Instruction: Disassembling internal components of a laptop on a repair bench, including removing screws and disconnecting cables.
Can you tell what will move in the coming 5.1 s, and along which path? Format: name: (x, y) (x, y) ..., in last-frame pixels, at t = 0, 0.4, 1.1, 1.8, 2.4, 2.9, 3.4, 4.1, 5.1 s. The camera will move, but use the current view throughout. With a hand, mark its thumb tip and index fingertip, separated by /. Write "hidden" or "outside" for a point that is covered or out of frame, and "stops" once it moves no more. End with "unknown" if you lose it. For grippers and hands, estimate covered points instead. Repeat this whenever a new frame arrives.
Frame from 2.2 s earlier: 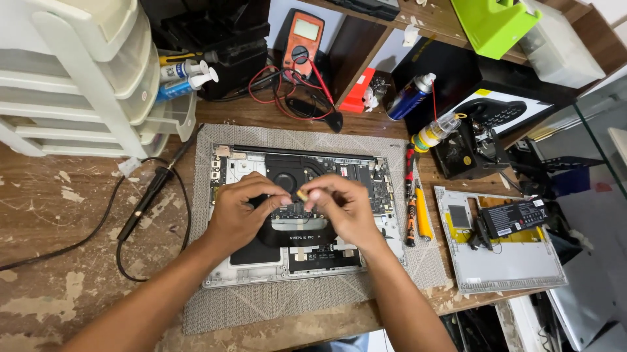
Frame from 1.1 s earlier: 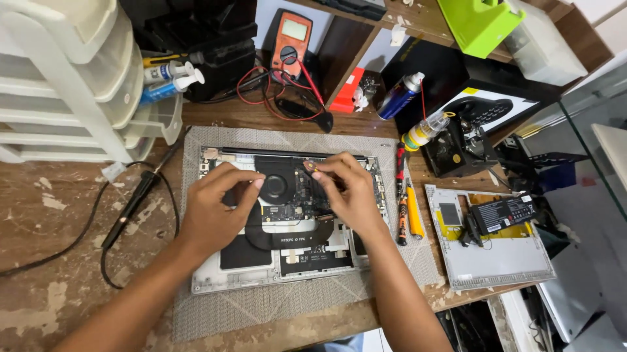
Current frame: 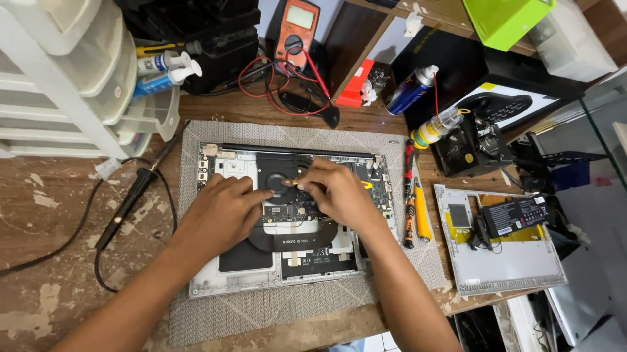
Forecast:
small yellow-handled brush: (325, 183) (316, 185) (316, 184) (311, 188) (327, 183) (315, 188) (328, 177) (348, 191) (327, 214)
thin antenna wire: hidden hidden hidden hidden hidden (259, 194) (215, 175) hidden hidden
left hand: (254, 206)/(267, 201) (254, 204)/(267, 202) (253, 204)/(267, 202) (251, 197)/(261, 196) (250, 200)/(260, 197) (251, 195)/(260, 193) (212, 157)/(214, 144) (273, 231)/(267, 225) (266, 209)/(258, 211)
right hand: (306, 188)/(300, 191) (295, 191)/(290, 194) (299, 188)/(293, 190) (294, 194)/(289, 197) (307, 186)/(304, 188) (292, 193)/(287, 195) (302, 171)/(301, 170) (326, 195)/(327, 192) (301, 233)/(301, 226)

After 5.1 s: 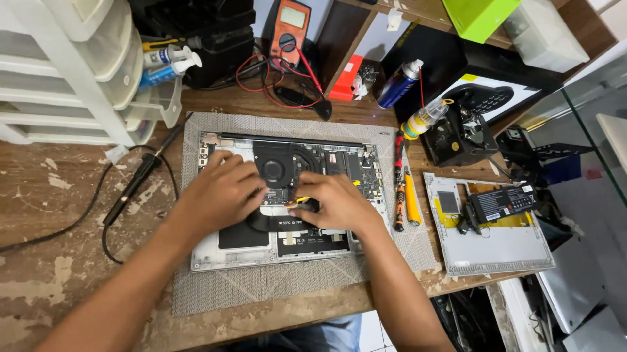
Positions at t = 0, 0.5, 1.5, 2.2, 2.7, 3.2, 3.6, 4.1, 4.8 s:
small yellow-handled brush: (318, 195) (312, 200) (305, 201) (301, 202) (295, 204) (297, 204) (314, 192) (330, 179) (310, 181)
thin antenna wire: hidden (251, 182) (239, 210) (237, 212) (235, 213) (235, 211) (236, 199) (234, 175) (215, 158)
left hand: (262, 192)/(255, 193) (255, 178)/(249, 178) (210, 219)/(208, 217) (209, 221)/(205, 222) (205, 219)/(203, 217) (206, 222)/(206, 219) (211, 213)/(211, 211) (224, 193)/(219, 192) (201, 146)/(197, 143)
right hand: (294, 213)/(294, 206) (293, 218)/(294, 209) (291, 222)/(290, 215) (281, 216)/(276, 212) (273, 218)/(269, 214) (274, 217)/(270, 215) (290, 187)/(287, 185) (305, 169)/(303, 167) (296, 190)/(294, 168)

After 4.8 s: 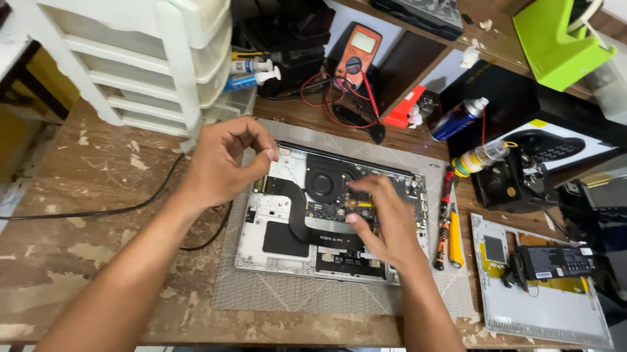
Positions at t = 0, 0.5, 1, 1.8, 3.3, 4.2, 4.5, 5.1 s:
small yellow-handled brush: (366, 204) (283, 225) (257, 271) (269, 243) (362, 184) (359, 192) (354, 197) (355, 210)
thin antenna wire: (284, 168) (276, 163) (272, 169) (274, 170) (305, 182) (315, 189) (316, 189) (317, 196)
left hand: (274, 155)/(272, 151) (274, 145)/(278, 147) (276, 158)/(276, 163) (276, 151)/(254, 168) (311, 193)/(313, 175) (326, 201)/(326, 187) (323, 198)/(328, 183) (323, 199)/(322, 175)
right hand: (351, 211)/(352, 189) (265, 221)/(262, 218) (253, 240)/(245, 242) (262, 244)/(255, 233) (357, 180)/(353, 174) (350, 188)/(352, 181) (343, 194)/(345, 186) (336, 206)/(338, 199)

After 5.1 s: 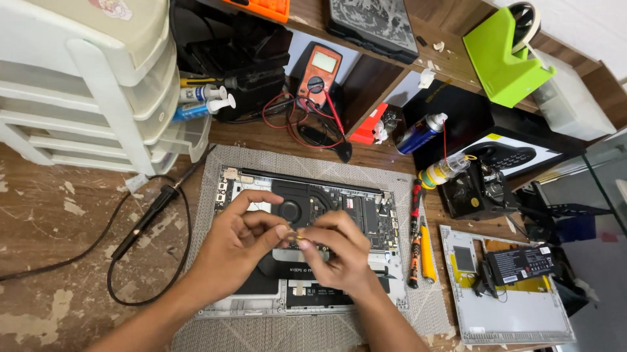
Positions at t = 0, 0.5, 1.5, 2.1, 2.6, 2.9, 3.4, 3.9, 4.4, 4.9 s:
small yellow-handled brush: (321, 242) (331, 226) (315, 234) (321, 235) (340, 225) (332, 241) (340, 229) (337, 211) (313, 194) (284, 164)
thin antenna wire: (281, 230) (280, 227) (281, 231) (281, 228) (282, 228) (286, 235) (257, 225) (260, 215) (241, 202) (223, 197)
left hand: (288, 233)/(284, 206) (287, 233)/(280, 204) (291, 237)/(279, 209) (289, 231)/(280, 212) (289, 232)/(278, 209) (292, 237)/(282, 213) (243, 258)/(253, 254) (255, 223)/(265, 214) (233, 182)/(233, 181) (205, 173)/(206, 178)
right hand: (301, 240)/(303, 232) (317, 219)/(318, 213) (312, 229)/(305, 222) (304, 237)/(306, 231) (313, 229)/(319, 219) (303, 235)/(299, 232) (315, 220)/(314, 219) (332, 211)/(334, 203) (300, 194)/(293, 189) (275, 166)/(268, 161)

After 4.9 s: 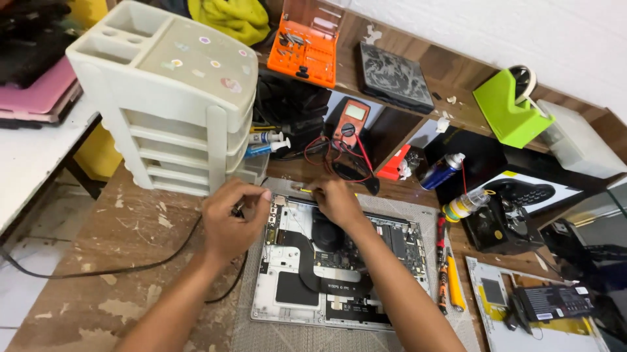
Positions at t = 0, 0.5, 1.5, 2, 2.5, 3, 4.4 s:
small yellow-handled brush: (321, 193) (315, 153) (265, 162) stops
grey and yellow microfiber cloth: (223, 18) (223, 18) (223, 18) outside outside (344, 243) (325, 262)
thin antenna wire: (279, 213) (278, 213) (276, 217) (282, 218) (284, 221) (287, 217) (284, 232)
left hand: (267, 194)/(268, 198) (258, 199)/(257, 206) (266, 197)/(267, 205) (274, 203)/(273, 205) (274, 204)/(275, 206) (278, 200)/(280, 199) (290, 211)/(289, 218)
right hand: (314, 195)/(308, 190) (339, 151)/(362, 133) (259, 57)/(265, 66) (212, 13)/outside outside (376, 257)/(363, 238) (264, 274)/(282, 254)

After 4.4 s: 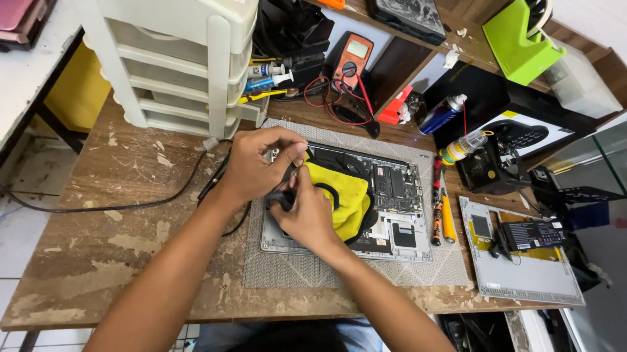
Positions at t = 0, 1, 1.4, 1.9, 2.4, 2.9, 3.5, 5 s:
grey and yellow microfiber cloth: (331, 198) (329, 175) (352, 160) (402, 170) (375, 175) (361, 173) (354, 173) (339, 169)
thin antenna wire: (298, 161) (310, 180) (313, 183) (322, 178) (330, 175) (337, 171) (338, 172) (305, 142)
left hand: (303, 140)/(303, 147) (302, 181)/(310, 181) (299, 169)/(302, 172) (322, 183)/(344, 161) (331, 189)/(327, 191) (333, 173)/(337, 171) (333, 171)/(336, 169) (302, 138)/(303, 139)
right hand: (274, 208)/(291, 189) (331, 156)/(364, 145) (374, 134)/(402, 126) (430, 131)/(439, 123) (368, 166)/(367, 157) (350, 180)/(355, 171) (351, 171)/(364, 172) (314, 157)/(331, 154)

